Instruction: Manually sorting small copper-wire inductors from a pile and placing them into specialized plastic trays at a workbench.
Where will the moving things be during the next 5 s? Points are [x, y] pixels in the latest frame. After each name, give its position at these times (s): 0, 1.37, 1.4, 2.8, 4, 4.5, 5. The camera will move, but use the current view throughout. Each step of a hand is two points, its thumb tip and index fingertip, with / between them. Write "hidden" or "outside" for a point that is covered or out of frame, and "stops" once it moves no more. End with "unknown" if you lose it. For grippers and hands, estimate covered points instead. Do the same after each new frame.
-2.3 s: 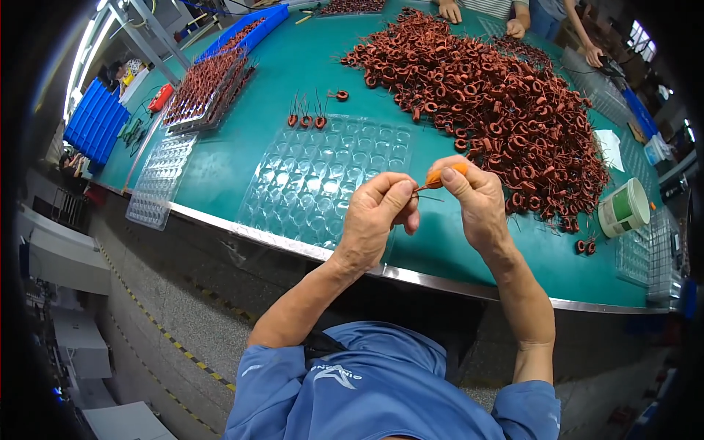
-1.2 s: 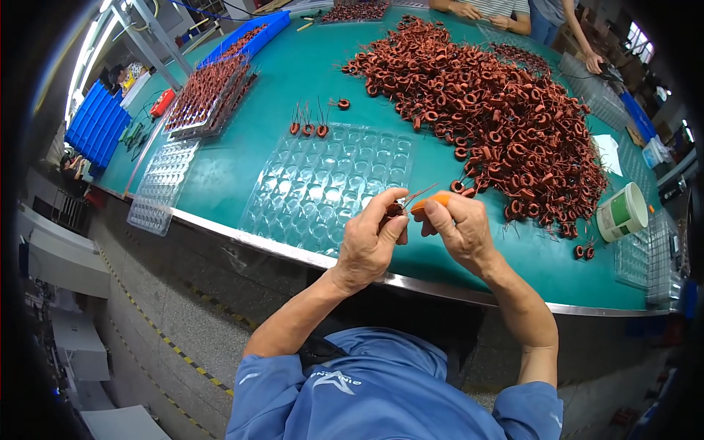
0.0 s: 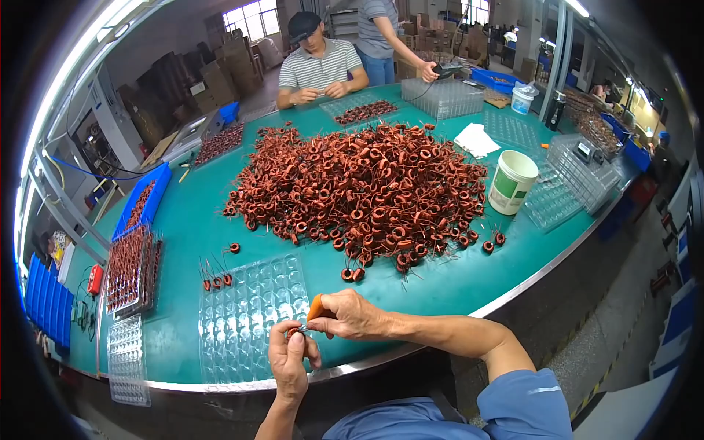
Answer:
copper-wire ring inductor: [295, 333] [310, 323] [310, 325] [306, 325] [236, 279] stops
copper-wire ring inductor: hidden hidden hidden hidden hidden [361, 300] [348, 287]
left hand: [297, 334]/[300, 325] [325, 332]/[311, 318] [324, 332]/[313, 319] [312, 321]/[312, 308] [308, 346]/[299, 329] [306, 346]/[296, 329] [298, 342]/[286, 324]
right hand: [310, 326]/[312, 319] [317, 313]/[330, 312] [318, 311]/[329, 312] [322, 306]/[318, 300] [359, 274]/[343, 265] [354, 279]/[336, 262] [351, 291]/[331, 276]

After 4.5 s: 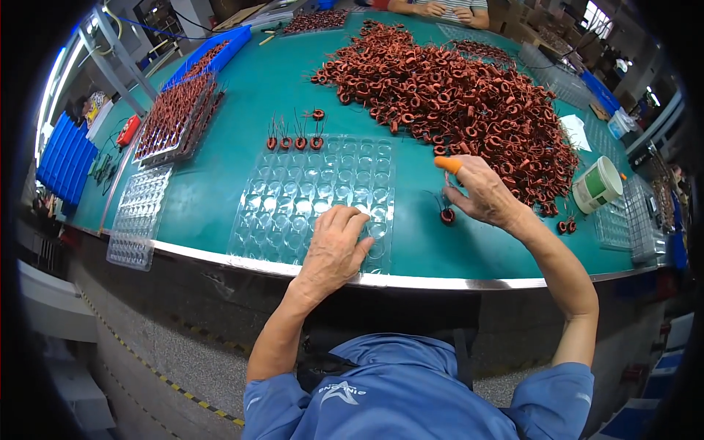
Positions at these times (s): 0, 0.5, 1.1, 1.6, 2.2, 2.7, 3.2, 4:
copper-wire ring inductor: [448, 216] [439, 197] [390, 233] [400, 225] [397, 220] [368, 214] [365, 204] [375, 216]
left hand: [369, 242]/[367, 219] [366, 234]/[362, 210] [385, 212]/[395, 210] [410, 237]/[406, 213] [404, 228]/[403, 205] [384, 215]/[381, 201] [373, 206]/[376, 191] [388, 224]/[385, 206]
right hand: [448, 191]/[440, 166] [439, 202]/[428, 178] [401, 225]/[399, 189] [408, 200]/[401, 203] [411, 202]/[416, 195] [410, 192]/[406, 197] [416, 184]/[401, 182] [417, 184]/[403, 203]

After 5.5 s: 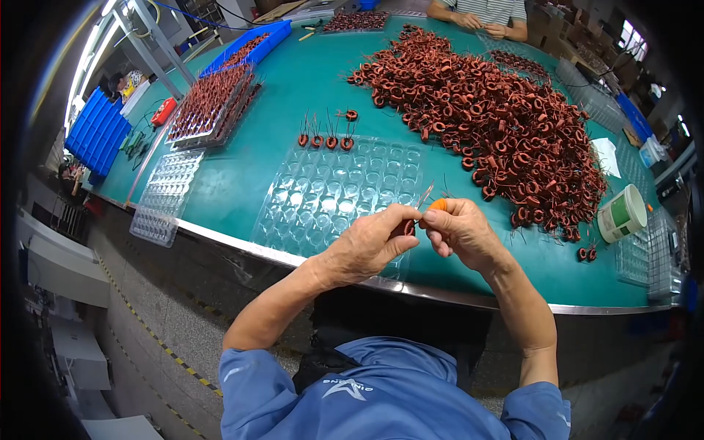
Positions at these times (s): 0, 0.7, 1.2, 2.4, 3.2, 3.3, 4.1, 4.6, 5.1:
copper-wire ring inductor: [407, 227] [406, 221] [396, 229] [382, 234] [330, 148] stops
copper-wire ring inductor: hidden hidden hidden hidden [441, 206] [441, 206] [402, 228] [411, 247] [402, 244]
left hand: [416, 244]/[417, 216] [408, 229]/[413, 211] [408, 228]/[408, 224] [402, 237]/[400, 221] [398, 294]/[404, 255] [386, 300]/[391, 259] [407, 236]/[400, 216] [408, 239]/[424, 243] [405, 229]/[418, 234]
right hand: [429, 209]/[426, 223] [428, 212]/[429, 216] [437, 204]/[418, 205] [415, 218]/[415, 205] [391, 126]/[395, 114] [418, 142]/[420, 131] [414, 222]/[406, 221] [431, 227]/[429, 228] [428, 239]/[434, 232]

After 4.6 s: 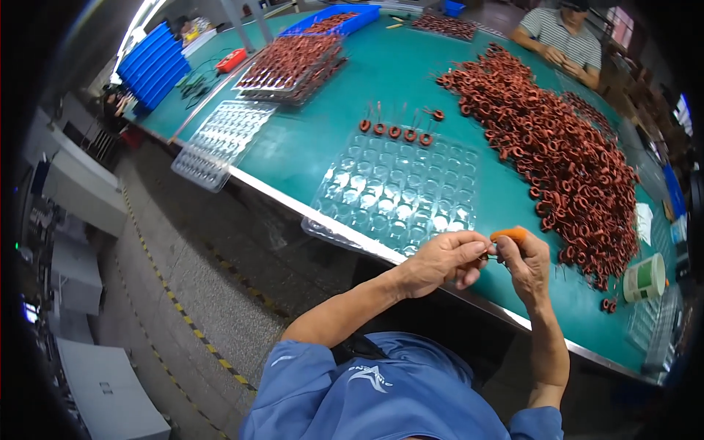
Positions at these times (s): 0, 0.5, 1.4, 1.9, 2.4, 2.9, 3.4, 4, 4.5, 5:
copper-wire ring inductor: [482, 252] [479, 247] [465, 238] [464, 245] [464, 253] [459, 248] [456, 255] [472, 262] [469, 270] [463, 272]
left hand: [480, 244]/[491, 252] [480, 235]/[488, 242] [474, 247]/[481, 229] [471, 256]/[477, 238] [465, 259]/[478, 251] [468, 254]/[472, 243] [464, 253]/[471, 253] [470, 269]/[479, 250] [460, 283]/[467, 275] [458, 275]/[461, 263]
right hand: [499, 239]/[496, 239] [499, 249]/[506, 244] [493, 244]/[480, 243] [514, 241]/[496, 251] [509, 256]/[505, 228] [506, 242]/[495, 236] [503, 246]/[484, 245] [488, 259]/[479, 265] [491, 267]/[476, 278] [477, 263]/[480, 270]

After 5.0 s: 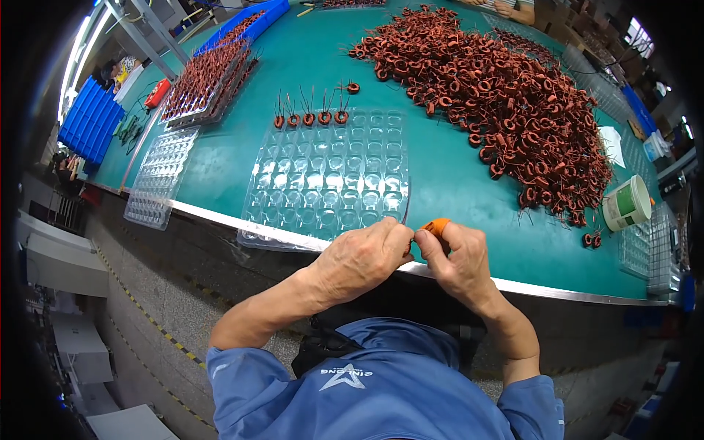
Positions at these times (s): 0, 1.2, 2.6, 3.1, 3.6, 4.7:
copper-wire ring inductor: [406, 249] [397, 236] [358, 116] stops
copper-wire ring inductor: [353, 88] [353, 88] [353, 88] [362, 87] [400, 62] [659, 194]
left hand: [403, 253]/[400, 240] [399, 236]/[407, 228] [383, 265]/[374, 219] [383, 269]/[370, 226] [381, 269]/[370, 226] [359, 261]/[350, 225]
right hand: [418, 237]/[424, 242] [414, 232]/[415, 213] [368, 101]/[367, 89] [356, 85]/[358, 77] [389, 56]/[393, 63] [667, 180]/[670, 190]

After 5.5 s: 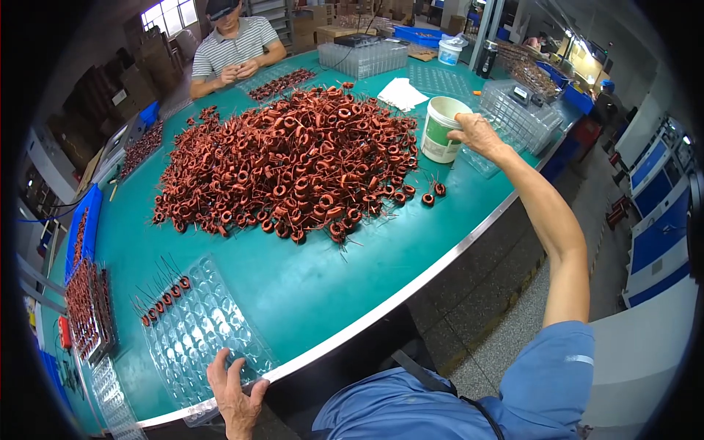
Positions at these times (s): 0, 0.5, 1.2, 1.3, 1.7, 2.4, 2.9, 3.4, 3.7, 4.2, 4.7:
copper-wire ring inductor: [439, 189] [439, 189] [441, 181] [443, 180] [400, 218] [271, 345] [258, 351] [247, 351] [246, 352] [244, 343] [247, 346]
white and green plastic tub: [444, 130] [489, 123] stops
right hand: [452, 133]/[462, 123] [492, 121]/[501, 114] [439, 192]/[438, 176] [442, 188]/[441, 174] [400, 225]/[403, 201] [280, 316]/[279, 309] [283, 317]/[281, 316] [269, 315]/[266, 317] [266, 311]/[265, 318] [269, 319]/[264, 320] [265, 310]/[263, 321]

